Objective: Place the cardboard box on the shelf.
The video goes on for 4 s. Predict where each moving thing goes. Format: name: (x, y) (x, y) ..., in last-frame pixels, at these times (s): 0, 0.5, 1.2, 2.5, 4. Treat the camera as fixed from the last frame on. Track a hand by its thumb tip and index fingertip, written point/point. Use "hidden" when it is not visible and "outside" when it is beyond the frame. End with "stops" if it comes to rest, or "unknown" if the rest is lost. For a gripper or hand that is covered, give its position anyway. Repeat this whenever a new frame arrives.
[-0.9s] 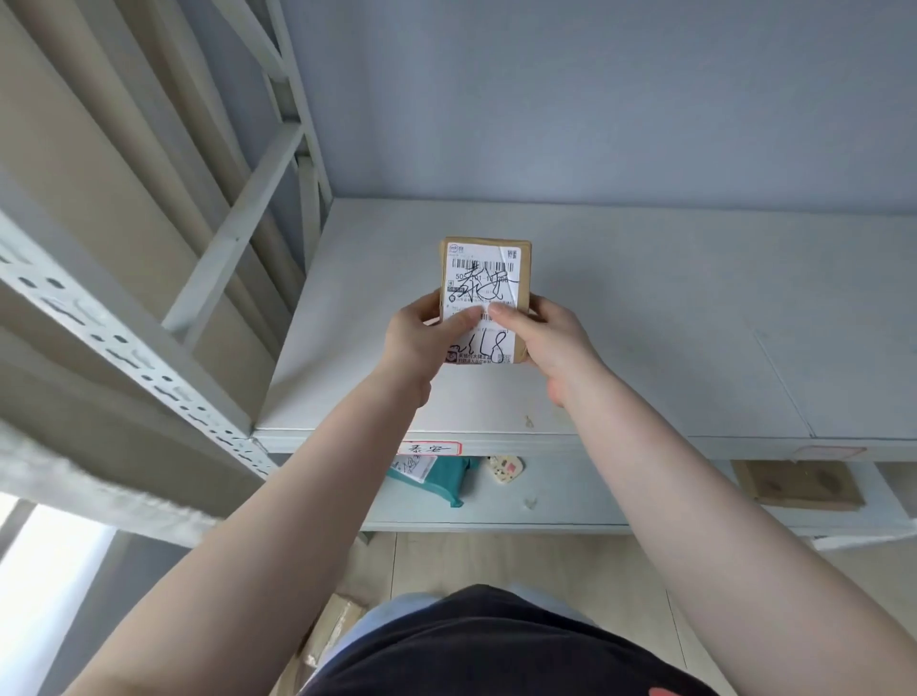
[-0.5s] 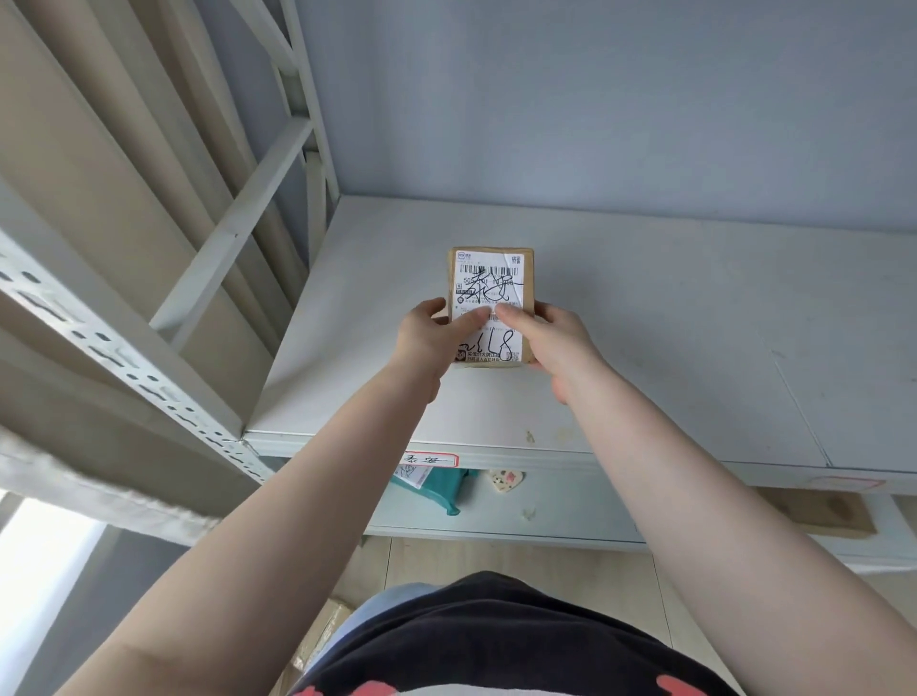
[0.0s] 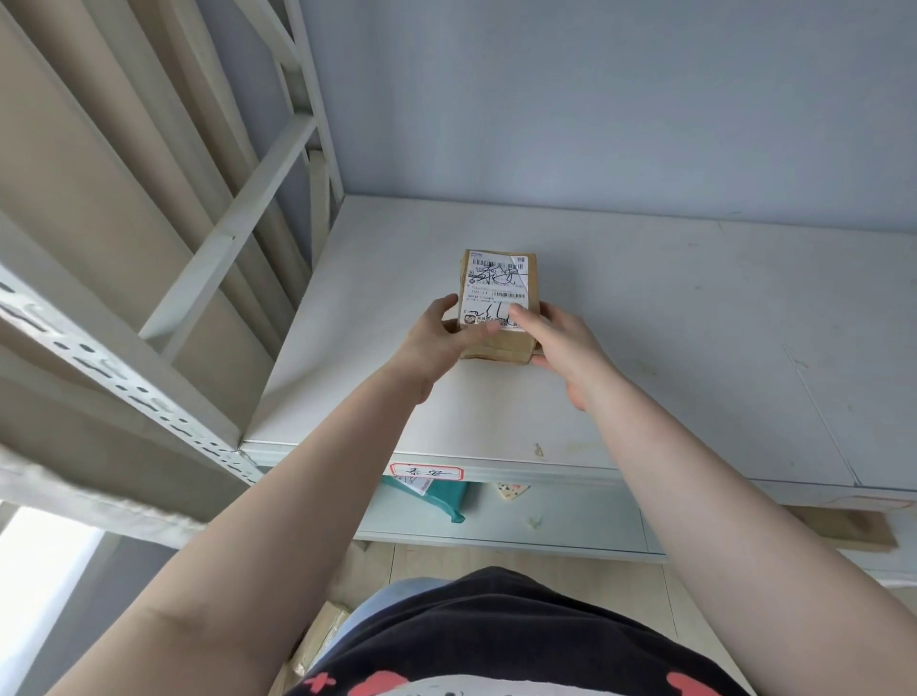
small cardboard box with white shipping label: (499, 301) (506, 298) (510, 274) (505, 243) (505, 244)
left hand: (505, 329)/(461, 301) (502, 333)/(484, 294) (505, 305)/(488, 275) (505, 270)/(482, 243) (502, 270)/(482, 238)
right hand: (511, 307)/(507, 302) (521, 344)/(529, 310) (516, 313)/(527, 283) (508, 274)/(512, 258) (509, 275)/(515, 256)

